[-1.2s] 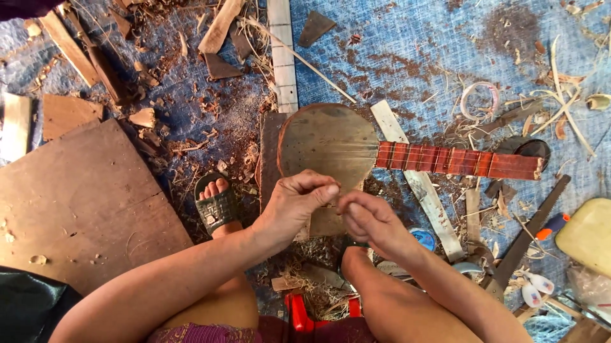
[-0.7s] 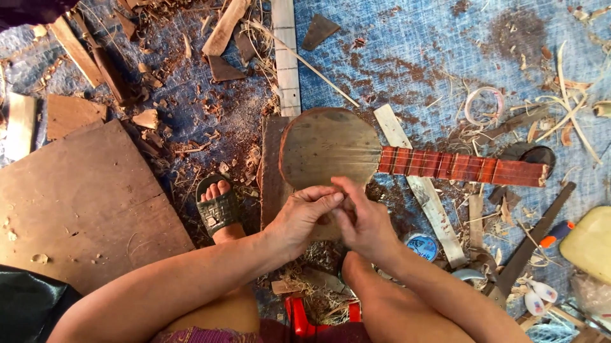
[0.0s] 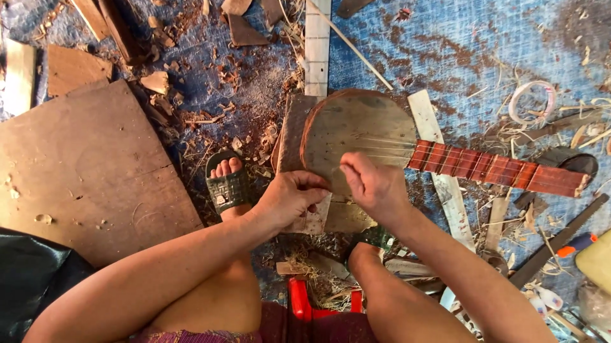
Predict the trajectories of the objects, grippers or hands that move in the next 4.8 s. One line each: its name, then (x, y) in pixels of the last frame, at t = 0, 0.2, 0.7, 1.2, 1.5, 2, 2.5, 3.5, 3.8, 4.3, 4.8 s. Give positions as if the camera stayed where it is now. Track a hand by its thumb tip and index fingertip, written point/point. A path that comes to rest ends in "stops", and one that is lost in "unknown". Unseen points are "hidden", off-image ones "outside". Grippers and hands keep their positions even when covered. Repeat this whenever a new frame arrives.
thin clear nylon string: (336, 179) (337, 171) (336, 165) (354, 168) (355, 168) (358, 169) (352, 168) (371, 176) (375, 171) (369, 165) (426, 173)
left hand: (326, 191)/(327, 185) (324, 186)/(325, 180) (325, 175)/(321, 166) (327, 163)/(328, 158) (328, 159)/(325, 163) (336, 164)/(332, 166) (326, 158)/(321, 162) (319, 162)/(319, 163) (321, 162)/(320, 162) (316, 165)/(314, 161) (410, 158)/(425, 123)
right hand: (344, 165)/(340, 166) (347, 157)/(343, 156) (350, 154)/(346, 153) (378, 182)/(375, 177) (380, 182)/(377, 179) (383, 179)/(377, 177) (381, 178)/(375, 177) (443, 198)/(433, 206) (450, 180)/(448, 186) (438, 179)/(431, 182) (443, 171)/(436, 176)

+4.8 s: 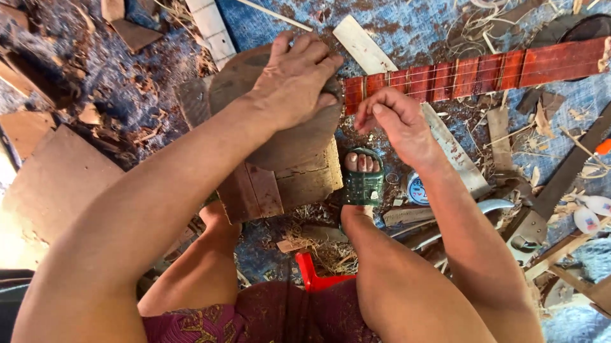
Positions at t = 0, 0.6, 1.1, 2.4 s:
left hand: (335, 103)/(339, 56) (328, 135)/(333, 62) (332, 126)/(333, 63) (330, 119)/(329, 69)
right hand: (370, 107)/(363, 115) (379, 108)/(364, 118) (365, 99)/(361, 111) (366, 134)/(357, 149)

